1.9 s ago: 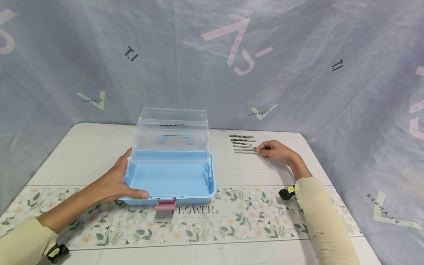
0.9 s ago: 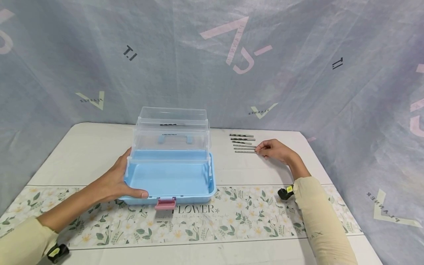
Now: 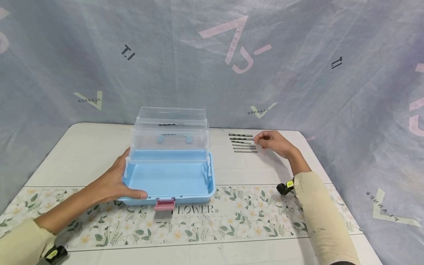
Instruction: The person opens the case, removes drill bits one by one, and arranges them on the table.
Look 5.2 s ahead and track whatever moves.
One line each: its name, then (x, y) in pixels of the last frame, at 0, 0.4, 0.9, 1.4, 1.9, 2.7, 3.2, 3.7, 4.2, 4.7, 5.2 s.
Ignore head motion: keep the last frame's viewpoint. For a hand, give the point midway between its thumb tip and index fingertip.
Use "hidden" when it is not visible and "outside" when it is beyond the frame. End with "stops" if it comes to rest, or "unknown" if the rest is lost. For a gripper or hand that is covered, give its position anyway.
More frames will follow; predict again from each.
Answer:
thick dark twist drill bit: (170, 125) (170, 125) (170, 125) (170, 125) (170, 125) (170, 126) (170, 132) (170, 131) (171, 126) (179, 121) (199, 125)
right hand: (256, 141) (245, 134) (231, 130) (211, 124) (193, 120) (181, 125) (180, 129) (181, 129) (184, 127) (194, 123) (214, 127)

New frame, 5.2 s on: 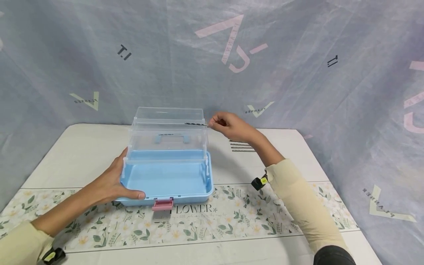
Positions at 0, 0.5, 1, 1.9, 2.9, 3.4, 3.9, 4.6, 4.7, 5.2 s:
thick dark twist drill bit: (197, 124) (218, 131) (234, 145) (242, 153) stops
right hand: (211, 127) (232, 134) (246, 147) (253, 154) (253, 155) (251, 150) (233, 138) (205, 120) (200, 120) (188, 123)

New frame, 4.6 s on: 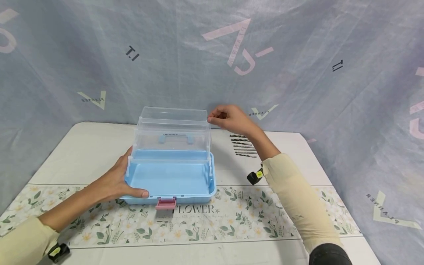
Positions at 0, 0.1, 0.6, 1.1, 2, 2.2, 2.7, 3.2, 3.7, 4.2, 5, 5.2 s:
thin dark twist drill bit: (174, 135) (174, 135) (174, 135) (174, 135) (174, 132) (174, 132) (175, 131) (176, 126) (190, 119) (214, 121) (240, 141) (243, 147)
right hand: (209, 121) (205, 121) (192, 124) (188, 130) (185, 131) (184, 131) (186, 130) (187, 128) (202, 122) (224, 125) (249, 145) (252, 150)

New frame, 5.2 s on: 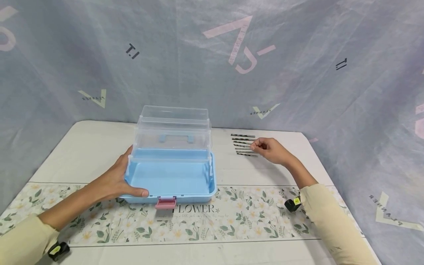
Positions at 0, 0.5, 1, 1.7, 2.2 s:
thin dark twist drill bit: (244, 146) (247, 156) stops
right hand: (253, 150) (258, 158) stops

